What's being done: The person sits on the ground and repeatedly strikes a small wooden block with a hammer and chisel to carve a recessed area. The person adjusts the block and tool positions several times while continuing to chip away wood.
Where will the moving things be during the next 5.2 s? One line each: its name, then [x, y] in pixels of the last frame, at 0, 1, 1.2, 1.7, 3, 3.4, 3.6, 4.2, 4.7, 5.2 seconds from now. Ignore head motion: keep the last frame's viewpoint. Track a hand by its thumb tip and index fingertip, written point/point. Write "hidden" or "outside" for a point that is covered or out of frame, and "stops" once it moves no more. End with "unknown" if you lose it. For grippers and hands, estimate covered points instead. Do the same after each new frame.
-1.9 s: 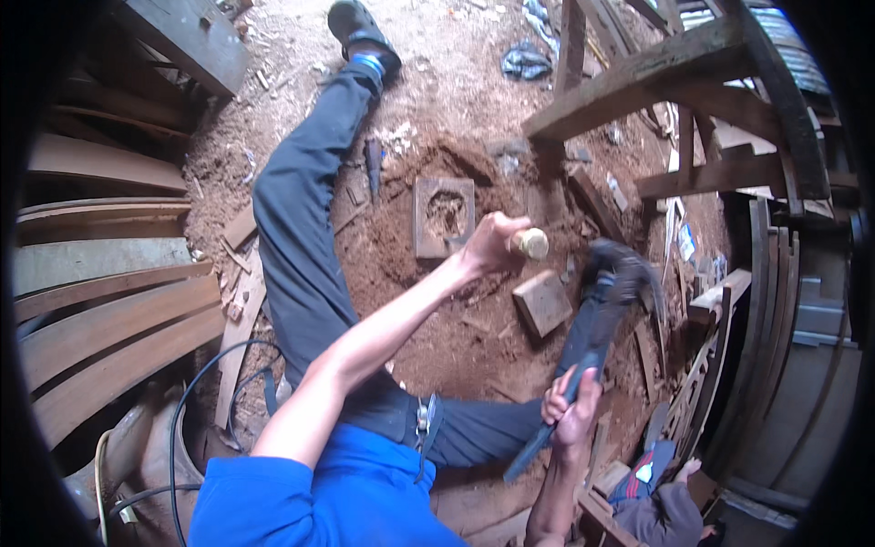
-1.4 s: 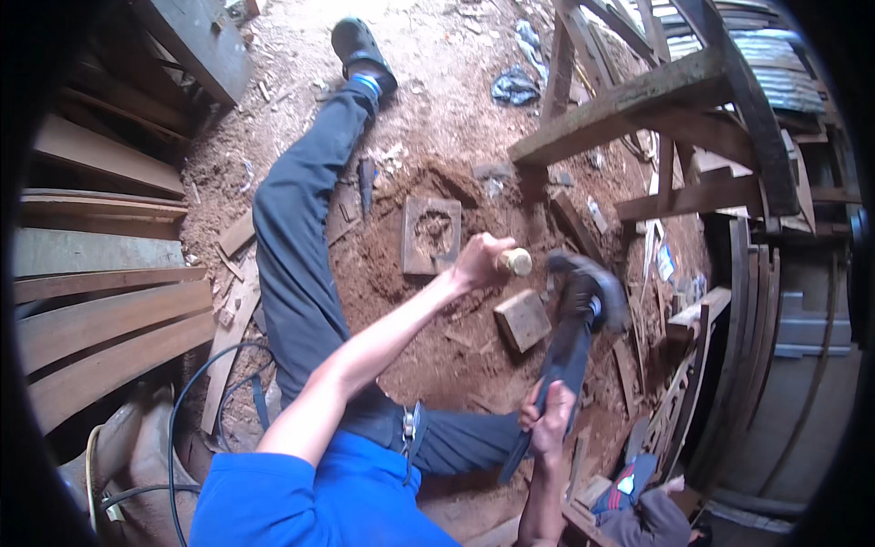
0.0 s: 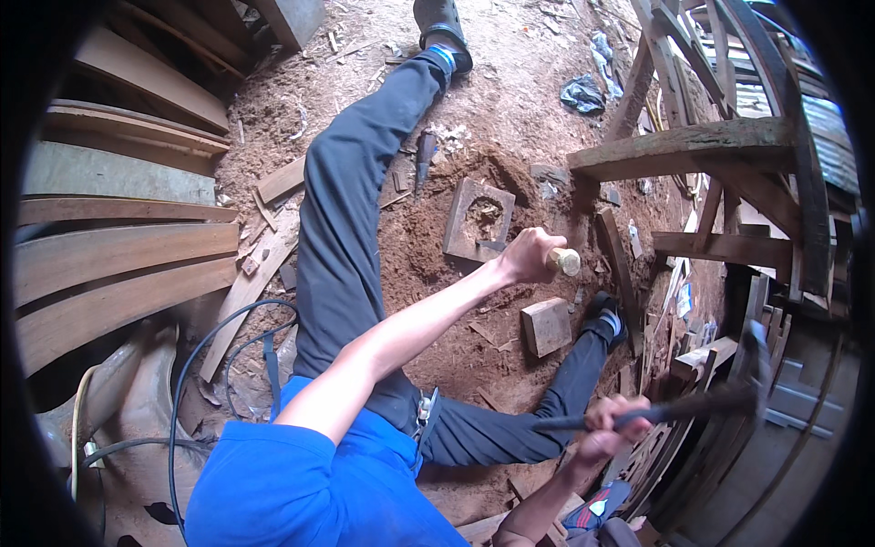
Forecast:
claw hammer with blue handle: [670, 412] [691, 440] [583, 349] [651, 408] [598, 339] [588, 340] [605, 352] [568, 361] [556, 360] [677, 389]
chisel with pale wooden handle: [537, 256] [533, 248] [533, 247] [533, 244] [536, 234] [538, 237] [539, 231] [542, 234] [524, 264] [527, 258]
left hand: [555, 263]/[557, 257] [555, 254]/[554, 250] [553, 256]/[552, 252] [553, 250]/[553, 245] [557, 239]/[559, 238] [558, 240]/[559, 236] [559, 237]/[560, 234] [558, 240]/[563, 237] [545, 282]/[543, 268] [545, 275]/[543, 262]
right hand: [650, 425]/[620, 413] [658, 440]/[627, 421] [592, 375]/[570, 386] [607, 404]/[585, 403] [594, 366]/[563, 381] [591, 366]/[565, 377] [614, 378]/[580, 385] [572, 376]/[540, 387] [568, 362]/[545, 378] [655, 407]/[624, 382]

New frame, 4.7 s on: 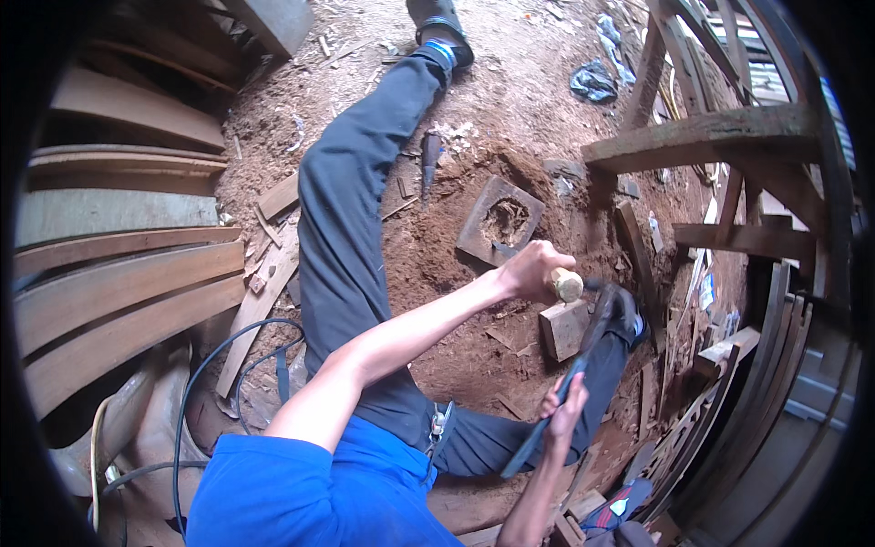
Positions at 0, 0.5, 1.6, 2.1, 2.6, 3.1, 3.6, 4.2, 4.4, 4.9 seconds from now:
claw hammer with blue handle: [574, 372] [697, 412] [690, 481] [628, 359] [554, 251] [546, 270] [542, 271] [532, 270] [554, 265] [545, 265]
chisel with pale wooden handle: [539, 272] [541, 265] [552, 257] [541, 265] [525, 274] [507, 286] [496, 300] [477, 311] [479, 308] [472, 304]
left hand: [562, 291]/[559, 275] [562, 282]/[559, 270] [570, 272]/[574, 260] [560, 284]/[563, 272] [552, 292]/[545, 286] [532, 302]/[515, 300] [517, 318]/[502, 315] [480, 353]/[478, 345] [480, 352]/[477, 345] [462, 349]/[468, 347]
right hand: [586, 374]/[562, 390] [673, 432]/[643, 402] [657, 483]/[630, 451] [625, 377]/[592, 380] [561, 252]/[544, 273] [557, 255]/[539, 280] [549, 255]/[532, 281] [543, 254]/[525, 278] [562, 260]/[539, 281] [560, 252]/[537, 272]

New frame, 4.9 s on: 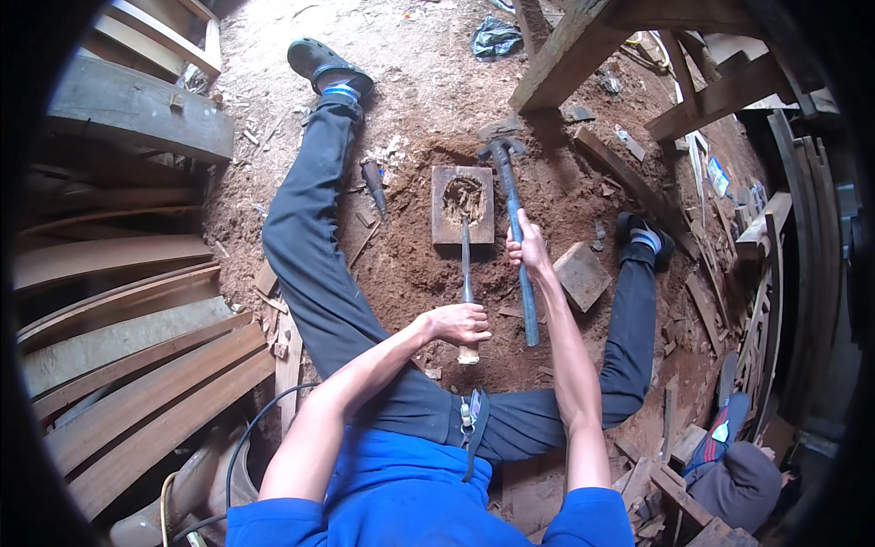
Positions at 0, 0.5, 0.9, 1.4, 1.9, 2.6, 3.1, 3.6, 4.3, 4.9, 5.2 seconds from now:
claw hammer with blue handle: [515, 226] [512, 240] [512, 263] [508, 263] [511, 264] [556, 188] [512, 221] [521, 271] [520, 281] [520, 290] [535, 281]
chisel with pale wooden handle: [468, 293] [469, 288] [442, 281] [476, 274] [485, 258] [476, 268] [472, 276] [463, 269] [439, 181] [451, 179] [461, 185]
left hand: [476, 338]/[480, 334] [486, 324]/[487, 323] [473, 277]/[458, 291] [505, 280]/[492, 283] [509, 265]/[499, 260] [501, 268]/[488, 278] [491, 317]/[482, 312] [491, 264]/[479, 272] [470, 173]/[462, 177] [481, 172]/[471, 178] [491, 178]/[474, 186]
right hand: [523, 206]/[513, 236] [515, 216]/[510, 244] [517, 248]/[509, 275] [515, 251]/[504, 279] [517, 249]/[507, 277] [563, 198]/[554, 229] [511, 204]/[512, 234] [521, 255]/[519, 281] unknown

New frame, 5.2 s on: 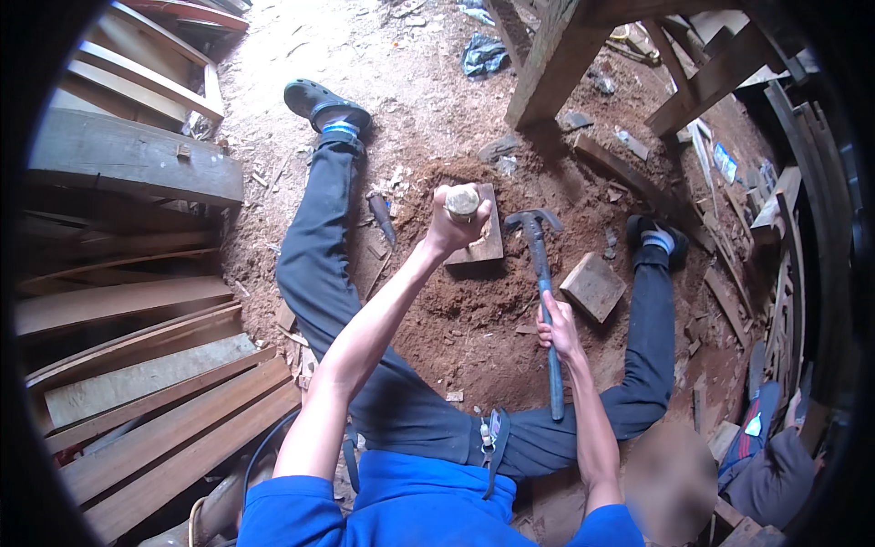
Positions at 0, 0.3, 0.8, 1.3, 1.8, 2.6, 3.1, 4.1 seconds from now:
claw hammer with blue handle: [545, 298] [641, 293] [561, 312] [557, 336] [547, 368] [553, 378] [544, 338] [710, 245]
chisel with pale wooden handle: [461, 212] [474, 214] [484, 217] [477, 211] [448, 212] [472, 191] [474, 196] [485, 209]
left hand: [489, 201]/[474, 211] [501, 208]/[492, 210] [513, 217]/[516, 208] [497, 202]/[491, 204] [481, 203]/[465, 210] [503, 193]/[492, 183] [506, 198]/[495, 198] [514, 207]/[511, 207]
right hand: [549, 292]/[546, 321] [645, 336]/[614, 364] [558, 318]/[563, 357] [562, 350]/[540, 367] [547, 350]/[539, 365] [559, 356]/[548, 377] [537, 326]/[538, 343] [709, 293]/[669, 319]

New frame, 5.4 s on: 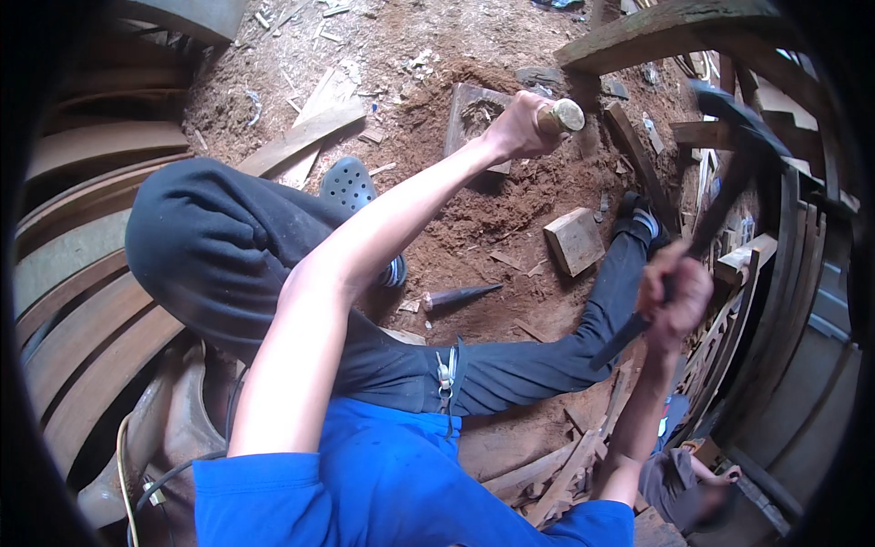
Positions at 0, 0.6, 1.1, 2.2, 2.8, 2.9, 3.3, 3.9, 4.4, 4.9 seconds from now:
claw hammer with blue handle: [697, 239] [735, 260] [709, 234] [740, 251] [731, 235] [749, 243] [717, 221] [729, 232] [649, 181] [545, 154]
chisel with pale wooden handle: [533, 123] [539, 126] [534, 121] [535, 118] [529, 106] [533, 102] [529, 102] [530, 99] [511, 164] [493, 157]
left hand: [559, 130]/[561, 128] [554, 131]/[565, 132] [552, 126]/[563, 126] [555, 119]/[562, 122] [554, 115]/[546, 112] [554, 117]/[546, 113] [554, 111]/[547, 111] [551, 108]/[543, 108] [540, 169]/[525, 169] [518, 167]/[499, 160]
right hand: [698, 268]/[668, 272] [738, 282]/[707, 289] [712, 277]/[678, 289] [724, 294]/[681, 293] [733, 273]/[676, 288] [723, 261]/[665, 275] [717, 273]/[662, 289] [708, 264]/[655, 277] [640, 207]/[607, 214] [550, 136]/[537, 164]

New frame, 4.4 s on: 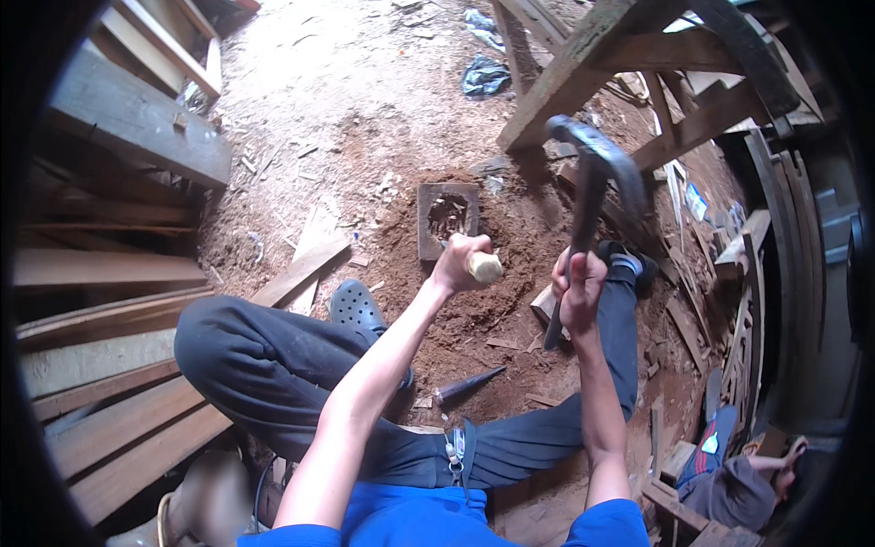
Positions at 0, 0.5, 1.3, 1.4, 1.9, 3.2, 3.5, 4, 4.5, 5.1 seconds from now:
claw hammer with blue handle: [582, 232] [505, 239] [490, 244] [490, 234] [499, 225] [502, 308] stops
chisel with pale wooden handle: [470, 260] [454, 258] [454, 288] [455, 295] [453, 300] [444, 173] [434, 209] [431, 206] [441, 212] [454, 202]
left hand: [496, 257]/[483, 260] [477, 261]/[459, 260] [479, 294]/[464, 292] [479, 299]/[463, 297] [474, 311]/[462, 307] [471, 157]/[460, 168] [461, 195]/[450, 201] [458, 198]/[448, 191] [463, 200]/[454, 199] [471, 193]/[468, 196]
right hand: [577, 259]/[558, 276] [504, 222]/[502, 250] [483, 212]/[485, 241] [486, 205]/[486, 234] [490, 205]/[490, 232] [504, 281]/[498, 301] [503, 286]/[498, 304] [502, 286]/[498, 304] stops

